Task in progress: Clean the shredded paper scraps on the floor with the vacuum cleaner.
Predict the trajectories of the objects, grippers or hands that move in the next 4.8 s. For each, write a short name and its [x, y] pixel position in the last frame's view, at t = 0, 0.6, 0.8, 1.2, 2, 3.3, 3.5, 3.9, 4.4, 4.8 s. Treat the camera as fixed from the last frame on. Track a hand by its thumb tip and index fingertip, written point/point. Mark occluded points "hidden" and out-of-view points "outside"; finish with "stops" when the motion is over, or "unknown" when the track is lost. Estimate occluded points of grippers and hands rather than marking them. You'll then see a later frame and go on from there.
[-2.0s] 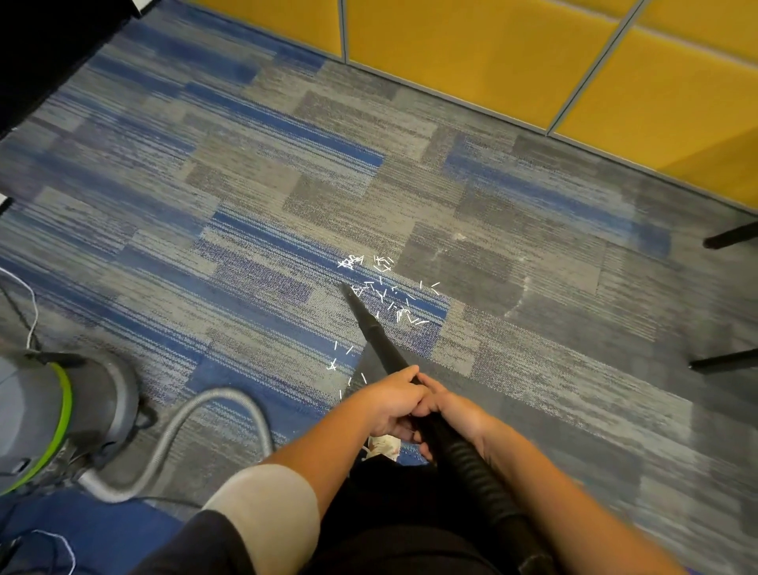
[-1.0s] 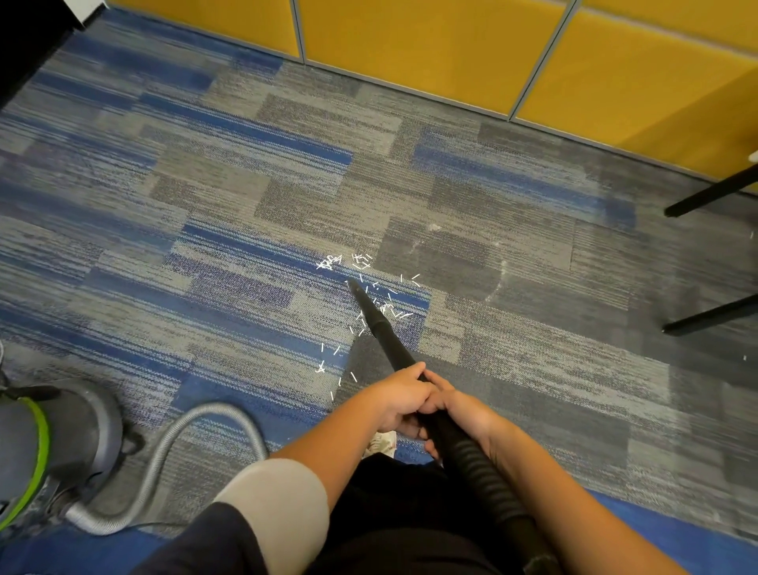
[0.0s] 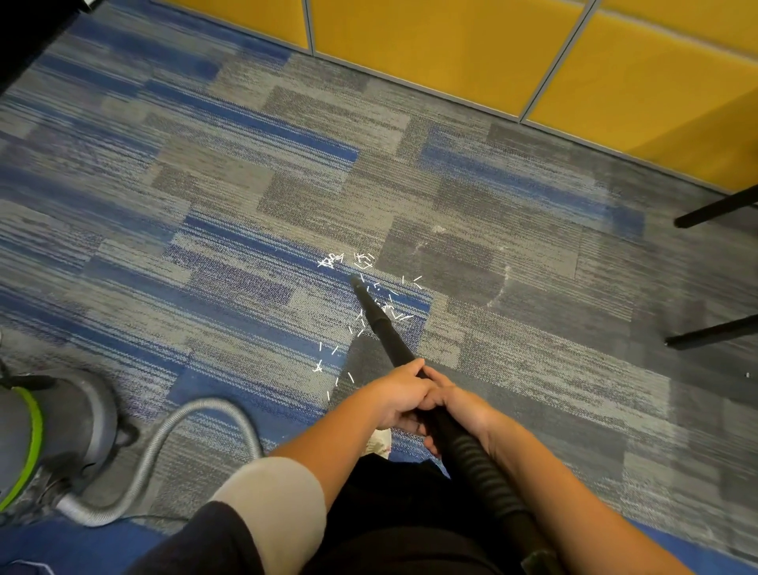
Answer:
black vacuum wand with grey hose: [441, 423] [407, 397] [412, 395] [398, 391] [406, 389] [404, 386] [412, 383] [402, 386] [428, 390] [434, 396]
left hand: [434, 391]/[425, 356] [397, 363]/[391, 333] [401, 367]/[397, 334] [384, 360]/[383, 330] [394, 357]/[388, 328] [393, 354]/[388, 325] [394, 354]/[392, 327] [408, 346]/[402, 342] [417, 341]/[425, 360] [430, 353]/[430, 354]
right hand: [420, 404]/[413, 361] [387, 382]/[381, 338] [394, 380]/[384, 339] [379, 375]/[369, 337] [388, 374]/[380, 334] [384, 369]/[379, 328] [391, 368]/[389, 329] [387, 370]/[364, 340] [414, 371]/[403, 334] [419, 377]/[412, 336]

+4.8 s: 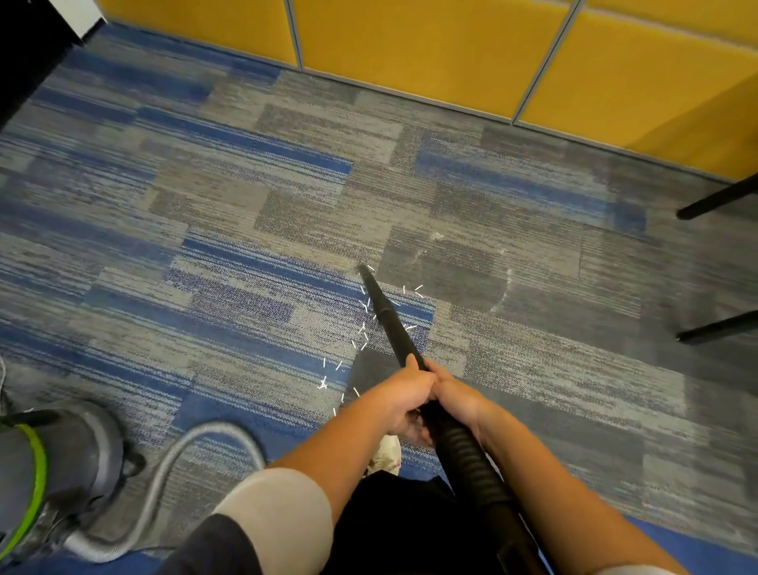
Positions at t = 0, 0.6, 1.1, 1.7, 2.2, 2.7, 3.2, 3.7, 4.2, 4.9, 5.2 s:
black vacuum wand with grey hose: [438, 418] [446, 424] [434, 416] [424, 418] [434, 413] [455, 456] [467, 483] [454, 477] [421, 489] [413, 498] [397, 485]
left hand: [431, 374]/[431, 374] [445, 380]/[432, 374] [430, 377]/[412, 358] [414, 383]/[401, 355] [423, 379]/[414, 350] [450, 425]/[438, 389] [465, 451]/[456, 408] [453, 445]/[440, 403] [417, 458]/[410, 413] [412, 462]/[404, 421] [391, 453]/[384, 408]
right hand: [421, 400]/[412, 356] [434, 404]/[424, 359] [419, 399]/[408, 353] [402, 404]/[400, 359] [416, 394]/[404, 357] [439, 440]/[442, 391] [456, 460]/[461, 412] [439, 457]/[445, 406] [401, 470]/[405, 416] [392, 477]/[400, 421] [374, 468]/[379, 411]

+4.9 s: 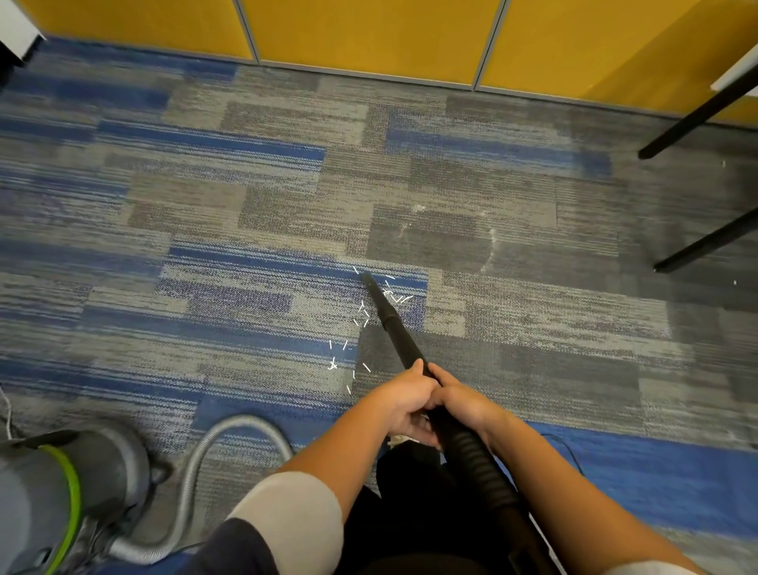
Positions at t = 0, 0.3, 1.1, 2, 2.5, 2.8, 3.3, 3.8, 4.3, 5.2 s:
black vacuum wand with grey hose: [443, 422] [427, 414] [441, 411] [441, 444] [457, 467] [446, 482] [461, 495] [530, 466] [490, 478] [457, 496]
left hand: [438, 388]/[424, 359] [418, 384]/[403, 351] [432, 379]/[420, 348] [433, 404]/[422, 379] [450, 429]/[435, 395] [439, 428]/[425, 423] [453, 452]/[445, 429] [521, 430]/[487, 397] [478, 441]/[471, 425] [445, 451]/[419, 421]
right hand: [421, 407]/[419, 363] [404, 402]/[398, 358] [420, 397]/[417, 355] [421, 425]/[421, 381] [439, 450]/[434, 400] [428, 464]/[424, 412] [448, 480]/[444, 421] [511, 451]/[489, 409] [476, 479]/[453, 437] [438, 494]/[426, 465]

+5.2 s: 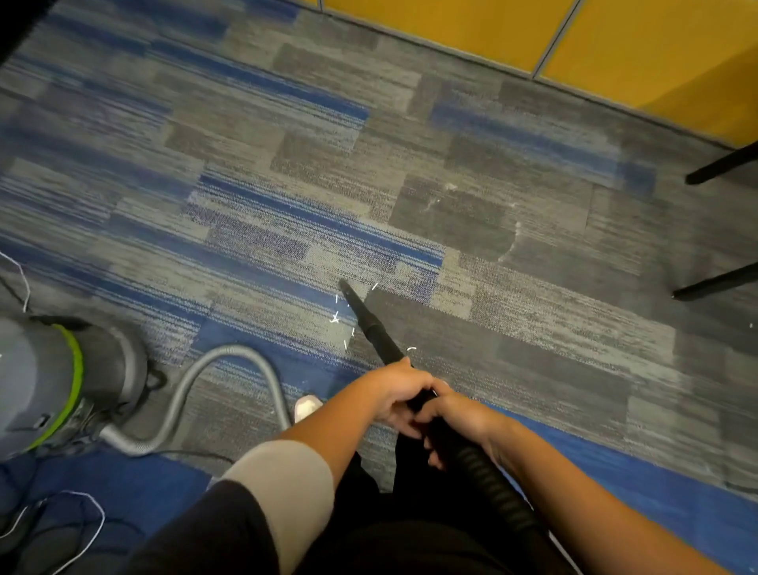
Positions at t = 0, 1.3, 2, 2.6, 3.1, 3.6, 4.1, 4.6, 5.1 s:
black vacuum wand with grey hose: [436, 427] [492, 415] [497, 438] [510, 435] [519, 428] [506, 396] [526, 399] [538, 384] [544, 364]
left hand: [433, 386]/[413, 360] [485, 375]/[450, 359] [482, 398]/[449, 373] [495, 397]/[466, 378] [496, 392]/[495, 397] [475, 400]/[452, 365] [498, 406]/[473, 369] [510, 389]/[487, 353] [507, 362]/[489, 328]
right hand: [419, 418]/[413, 393] [469, 412]/[452, 388] [467, 433]/[454, 415] [486, 432]/[477, 420] [492, 428]/[482, 421] [471, 394]/[446, 370] [497, 397]/[468, 363] [512, 379]/[486, 346] [510, 355]/[485, 324]

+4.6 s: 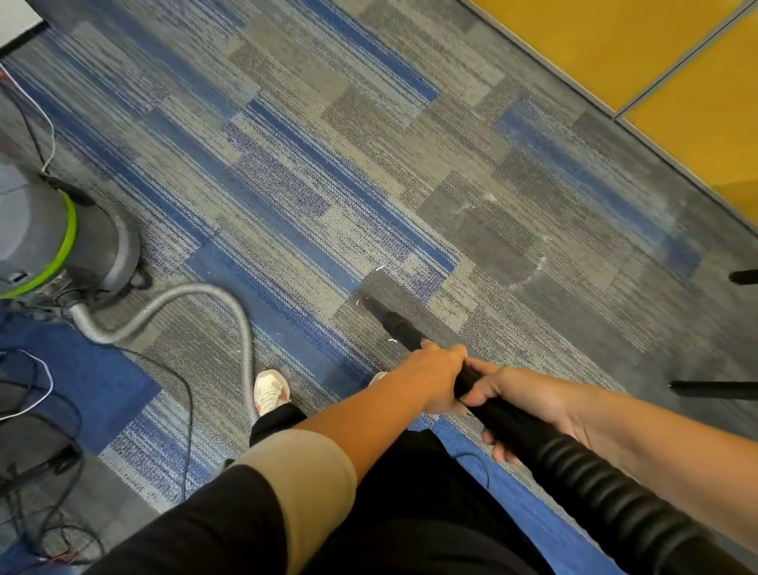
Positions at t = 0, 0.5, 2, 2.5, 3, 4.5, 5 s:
black vacuum wand with grey hose: [493, 413] [507, 395] [535, 470] [538, 501] [520, 459] [350, 253] [248, 134]
left hand: [463, 407]/[455, 365] [470, 380]/[466, 341] [497, 444]/[490, 398] [509, 488]/[501, 430] [484, 442]/[482, 390] [340, 200]/[325, 199] [239, 92]/[219, 88]
right hand: [467, 397]/[456, 356] [475, 373]/[463, 334] [497, 438]/[488, 416] unknown

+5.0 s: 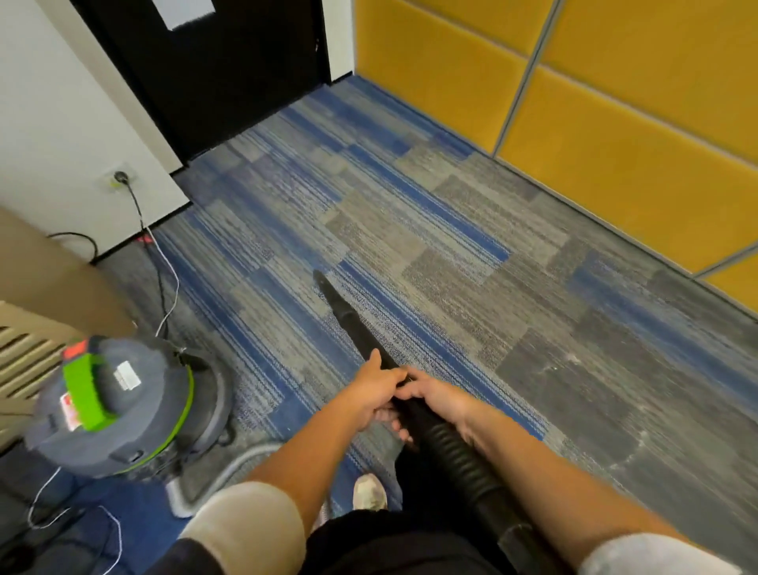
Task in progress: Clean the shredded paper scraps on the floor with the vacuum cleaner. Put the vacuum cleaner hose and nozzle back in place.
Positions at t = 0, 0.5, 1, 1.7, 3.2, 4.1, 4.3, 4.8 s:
black vacuum wand with grey hose: [413, 414] [397, 276] [329, 188] [270, 70] outside outside outside outside
left hand: [405, 369]/[376, 347] [368, 247]/[340, 244] [291, 186]/[287, 179] [246, 113]/[227, 112] [38, 71]/[33, 75] outside outside outside
right hand: [393, 398]/[385, 380] [376, 267]/[363, 259] [309, 184]/[290, 179] [241, 89]/[242, 96] outside outside outside outside

